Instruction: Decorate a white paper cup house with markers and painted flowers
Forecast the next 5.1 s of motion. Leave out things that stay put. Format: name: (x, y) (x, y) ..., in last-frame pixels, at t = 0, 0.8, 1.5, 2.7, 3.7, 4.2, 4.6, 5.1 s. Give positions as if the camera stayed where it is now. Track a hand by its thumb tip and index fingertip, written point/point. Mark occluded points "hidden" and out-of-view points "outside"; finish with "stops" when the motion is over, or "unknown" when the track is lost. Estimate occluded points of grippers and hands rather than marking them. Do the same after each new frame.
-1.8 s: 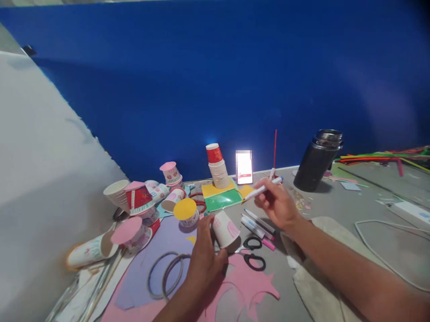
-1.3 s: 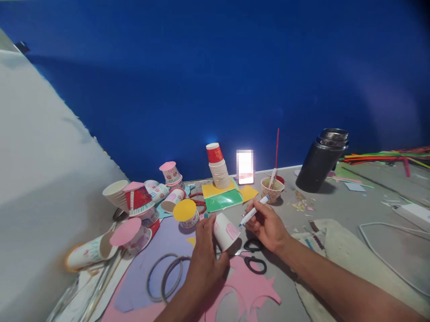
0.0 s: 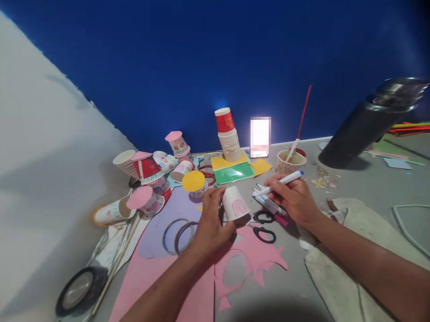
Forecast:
white marker with blue end: (279, 183) (264, 197) hidden hidden (269, 191) stops
white marker with teal end: hidden hidden hidden (266, 188) (269, 220) (270, 219) stops
left hand: (233, 219)/(229, 190) (245, 229)/(234, 192) (237, 216)/(226, 185) (237, 215)/(224, 188) (242, 222)/(232, 194) (243, 223)/(233, 195) (244, 224)/(236, 196) (245, 226)/(237, 196)
right hand: (269, 178)/(266, 187) (254, 225)/(246, 182) (274, 188)/(268, 185) (264, 201)/(254, 189) (250, 224)/(249, 225) (251, 220)/(250, 225) (250, 220)/(252, 225) (250, 218)/(254, 225)

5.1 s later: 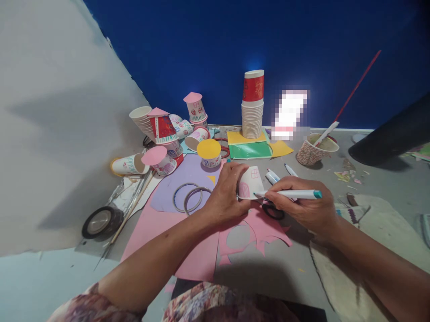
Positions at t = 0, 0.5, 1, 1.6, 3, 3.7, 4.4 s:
white marker with teal end: (292, 194) (291, 193) (293, 193) (294, 190) (291, 185) stops
right hand: (267, 192)/(269, 200) (268, 190)/(269, 197) (275, 191)/(274, 197) (271, 192)/(271, 196) (273, 191)/(271, 193) (274, 188)/(273, 189) (276, 189)/(275, 190)

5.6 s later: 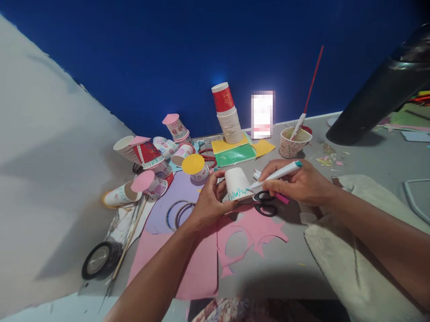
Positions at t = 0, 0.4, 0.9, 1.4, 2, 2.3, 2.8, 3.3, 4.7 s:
white paper cup with pink door and windows: (237, 184) (236, 181) (237, 181) (238, 188) (237, 189) (237, 187) (234, 186) (235, 187) (235, 193)
white marker with teal end: (277, 174) (280, 171) (285, 166) (274, 180) (276, 178) (278, 176) (279, 176) (281, 171) (275, 191)
left hand: (243, 202)/(229, 177) (241, 198)/(226, 173) (239, 200)/(226, 167) (247, 210)/(232, 169) (250, 215)/(229, 180) (249, 211)/(226, 178) (248, 205)/(223, 175) (250, 209)/(224, 175) (251, 210)/(234, 178)
right hand: (258, 186)/(260, 185) (261, 184)/(264, 183) (266, 179)/(268, 176) (258, 192)/(259, 191) (256, 193)/(260, 190) (259, 192)/(261, 189) (259, 188)/(263, 187) (261, 186)/(266, 182) (255, 198)/(255, 200)

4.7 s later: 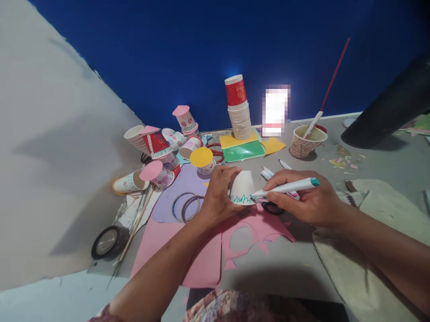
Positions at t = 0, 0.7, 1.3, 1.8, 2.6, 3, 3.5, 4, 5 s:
white paper cup with pink door and windows: (243, 188) (245, 187) (246, 191) (254, 187) (248, 184) (244, 182) (244, 183) (244, 185) (246, 188)
white marker with teal end: (288, 188) (291, 173) (278, 174) (274, 176) (266, 170) (293, 187) (286, 189) (283, 194) (275, 201)
left hand: (258, 206)/(243, 173) (261, 208)/(240, 172) (266, 220)/(242, 164) (265, 221)/(240, 160) (256, 202)/(243, 169) (252, 197)/(239, 167) (251, 198)/(240, 169) (253, 201)/(242, 170) (249, 204)/(243, 172)
right hand: (265, 194)/(265, 196) (271, 176)/(266, 166) (263, 200)/(255, 162) (264, 203)/(257, 160) (262, 201)/(254, 161) (273, 190)/(263, 189) (267, 190)/(263, 193) (264, 196)/(260, 200) (257, 204)/(253, 210)

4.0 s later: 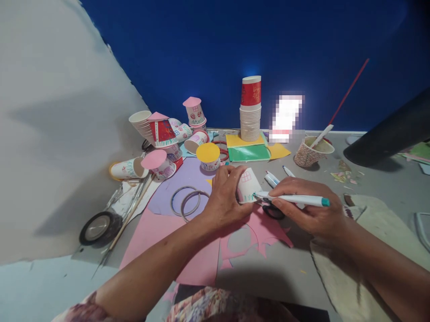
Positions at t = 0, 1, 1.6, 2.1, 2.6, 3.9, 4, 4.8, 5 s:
white paper cup with pink door and windows: (249, 186) (250, 189) (250, 188) (249, 185) (251, 186) (256, 181) (256, 181) (245, 175) (246, 176)
white marker with teal end: (294, 199) (286, 205) (297, 194) (294, 195) (300, 193) (319, 174) (317, 170) (285, 161) (285, 161)
left hand: (256, 203)/(249, 171) (251, 205)/(249, 173) (258, 205)/(252, 172) (254, 202)/(250, 172) (253, 202)/(253, 173) (254, 201)/(250, 168) (258, 202)/(251, 169) (243, 191)/(242, 166) (245, 186)/(239, 166)
right hand: (274, 199)/(269, 202) (266, 206)/(261, 211) (276, 194)/(273, 196) (275, 194)/(272, 198) (279, 193)/(277, 197) (294, 172)/(289, 173) (296, 167)/(290, 164) (285, 180)/(271, 161) (291, 181)/(275, 165)

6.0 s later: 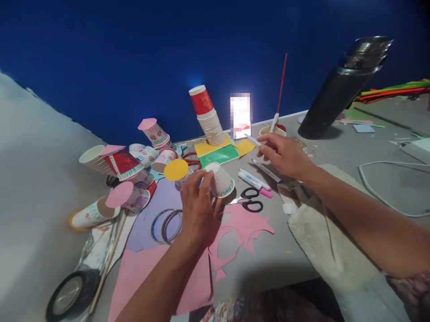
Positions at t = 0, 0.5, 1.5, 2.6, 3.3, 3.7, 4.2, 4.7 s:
white paper cup with pink door and windows: (220, 180) (251, 203) (225, 183) (222, 184) (232, 191) (231, 186) (224, 191) (225, 191)
white marker with teal end: (257, 143) (253, 155) (251, 161) (260, 151) (243, 172) (242, 165) (259, 181) (259, 184)
left hand: (218, 194)/(215, 172) (242, 214)/(251, 195) (218, 198)/(217, 174) (219, 199)/(209, 170) (234, 209)/(216, 174) (232, 205)/(220, 176) stops
right hand: (260, 147)/(254, 143) (258, 156)/(250, 152) (251, 163)/(242, 161) (250, 154)/(247, 145) (240, 205)/(226, 162) (240, 204)/(230, 155) (245, 186)/(244, 187) (240, 192)/(244, 195)

